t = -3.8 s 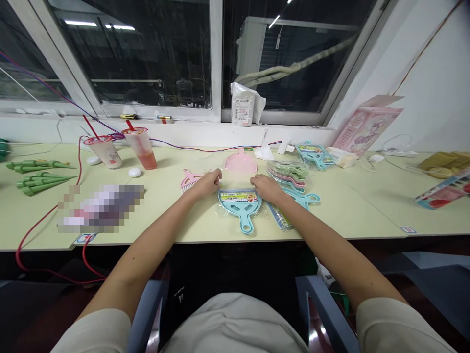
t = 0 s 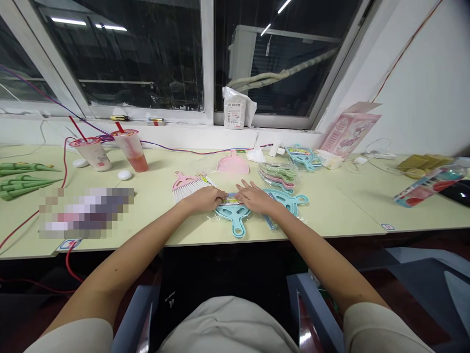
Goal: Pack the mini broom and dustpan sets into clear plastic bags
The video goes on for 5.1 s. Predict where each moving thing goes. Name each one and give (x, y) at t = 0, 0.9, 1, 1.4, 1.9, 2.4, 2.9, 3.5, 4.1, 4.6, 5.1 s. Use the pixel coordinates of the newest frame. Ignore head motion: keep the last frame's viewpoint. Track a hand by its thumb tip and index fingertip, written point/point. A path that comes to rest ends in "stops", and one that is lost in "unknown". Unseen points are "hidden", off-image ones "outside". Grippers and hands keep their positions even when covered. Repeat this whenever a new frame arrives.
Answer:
bagged blue broom and dustpan set: (234, 211) (235, 208) (235, 208) (235, 208) (232, 206) (229, 204) (230, 202) (230, 200) (229, 200) (234, 202) (234, 202)

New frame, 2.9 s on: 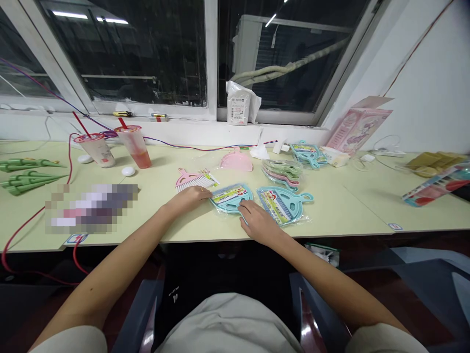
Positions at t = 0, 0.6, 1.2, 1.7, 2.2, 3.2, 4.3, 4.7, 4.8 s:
bagged blue broom and dustpan set: (233, 199) (233, 198) (232, 198) (237, 199) (237, 199) (236, 199) (243, 197) (283, 199) (283, 203)
left hand: (207, 199)/(215, 200) (210, 200)/(212, 204) (213, 200)/(213, 207) (206, 203)/(215, 206) (204, 205)/(213, 207) (210, 204)/(213, 207) (217, 197)/(218, 200) (205, 185)/(206, 188) (203, 184)/(204, 187)
right hand: (242, 218)/(235, 211) (250, 211)/(238, 208) (241, 208)/(238, 204) (232, 179)/(239, 173) (239, 179)/(239, 176) (236, 183)/(235, 178) (268, 199)/(262, 197) (306, 195)/(295, 190) (305, 197)/(294, 193)

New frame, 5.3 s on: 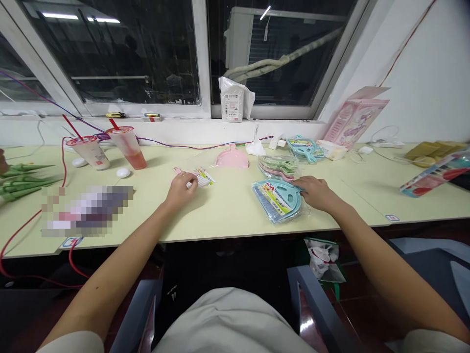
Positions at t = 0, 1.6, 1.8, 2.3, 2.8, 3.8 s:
pink mini broom: (183, 179) (187, 197) (192, 196) (189, 197) (189, 196) (186, 202)
pink mini dustpan: (233, 159) (233, 159) (233, 159) (226, 158) (230, 161) (210, 168)
yellow-green label card: (203, 177) (204, 183) (205, 185) (212, 186) (212, 186) hidden
left hand: (194, 182)/(196, 185) (191, 187)/(192, 192) (191, 184)/(192, 189) (195, 183)/(190, 183) (182, 187)/(184, 189) (188, 182)/(185, 189)
right hand: (302, 191)/(289, 185) (221, 187)/(214, 186) (223, 187)/(214, 186) (232, 156)/(230, 152) (239, 160)/(240, 158) (226, 156)/(222, 153)

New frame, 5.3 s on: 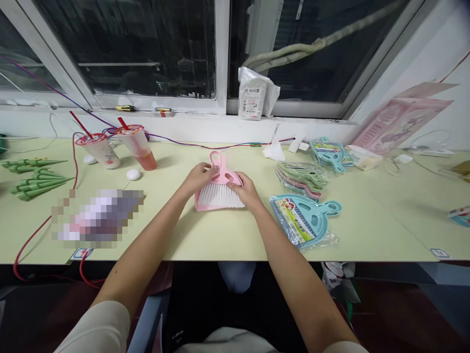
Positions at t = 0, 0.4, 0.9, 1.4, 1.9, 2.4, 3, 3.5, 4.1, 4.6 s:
pink mini broom: (222, 186) (226, 191) (228, 195) (227, 200) (229, 198) (253, 172) (250, 176) (237, 180) (232, 183) (237, 182)
pink mini dustpan: (216, 193) (224, 197) (227, 200) (227, 205) (229, 202) (250, 174) (247, 178) (235, 186) (230, 187) (235, 185)
yellow-green label card: hidden hidden hidden hidden hidden (229, 195) (223, 193) (219, 184) (225, 188) (229, 190)
left hand: (220, 168)/(215, 170) (225, 179)/(226, 181) (228, 183)/(229, 186) (229, 184)/(222, 190) (228, 178)/(224, 186) (217, 184)/(220, 185) (209, 185)/(209, 185) (212, 166)/(207, 164) (212, 174)/(218, 173) (226, 183)/(228, 175)
right hand: (227, 182)/(229, 176) (230, 184)/(230, 181) (229, 184)/(230, 186) (228, 183)/(232, 192) (232, 180)/(239, 189) (268, 167)/(265, 169) (264, 168)/(263, 170) (249, 172)/(249, 174) (240, 177)/(240, 178) (245, 176)/(244, 176)

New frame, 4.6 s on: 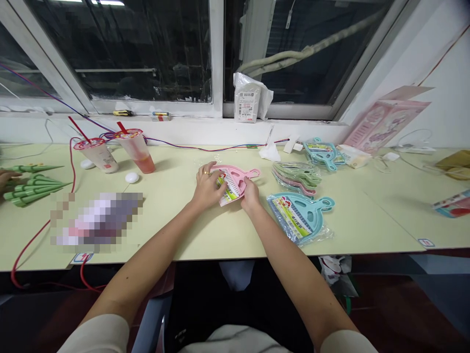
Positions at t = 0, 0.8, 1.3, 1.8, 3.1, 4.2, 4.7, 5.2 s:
pink mini broom: (235, 182) (235, 182) (237, 180) (239, 178) (242, 177) (224, 176) (202, 167) hidden
pink mini dustpan: (233, 185) (233, 185) (234, 183) (237, 181) (239, 180) (221, 179) (199, 170) hidden
yellow-green label card: (228, 190) (227, 187) (226, 183) (229, 180) (233, 178) (213, 178) (190, 169) hidden
clear plastic bag: (209, 163) (209, 163) (209, 163) (209, 163) (205, 170) hidden (223, 181) (234, 176)
left hand: (225, 183)/(226, 176) (230, 192)/(231, 178) (209, 170)/(209, 165) (227, 187)/(234, 185) (193, 177)/(191, 170) (205, 170)/(214, 167) (187, 166)/(192, 161) unknown
right hand: (243, 177)/(241, 177) (244, 177)/(242, 177) (248, 177)/(246, 177) (248, 176)/(247, 176) (251, 175)/(250, 175) (238, 171)/(234, 172) (224, 186)/(224, 185) (230, 186)/(229, 190)

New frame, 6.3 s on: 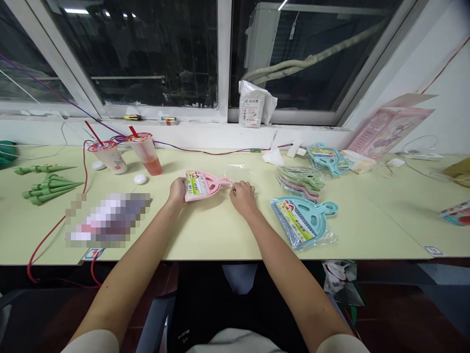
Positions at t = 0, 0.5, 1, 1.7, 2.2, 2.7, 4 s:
pink mini broom: (206, 184) (212, 186) (218, 187) (219, 187) (219, 189) (219, 188) (215, 185)
pink mini dustpan: (203, 187) (209, 189) (215, 190) (216, 190) (217, 192) (217, 191) (213, 188)
yellow-green label card: (193, 183) (200, 184) (208, 185) (210, 187) (211, 188) (211, 187) (207, 184)
clear plastic bag: (239, 177) (242, 180) (246, 178) (247, 178) (250, 179) (249, 178) (237, 180)
right hand: (234, 190)/(232, 192) (232, 192)/(237, 188) (238, 192)/(240, 189) (245, 193)/(243, 187) (246, 192)/(245, 190) (245, 191)/(243, 190) (234, 191)/(231, 193)

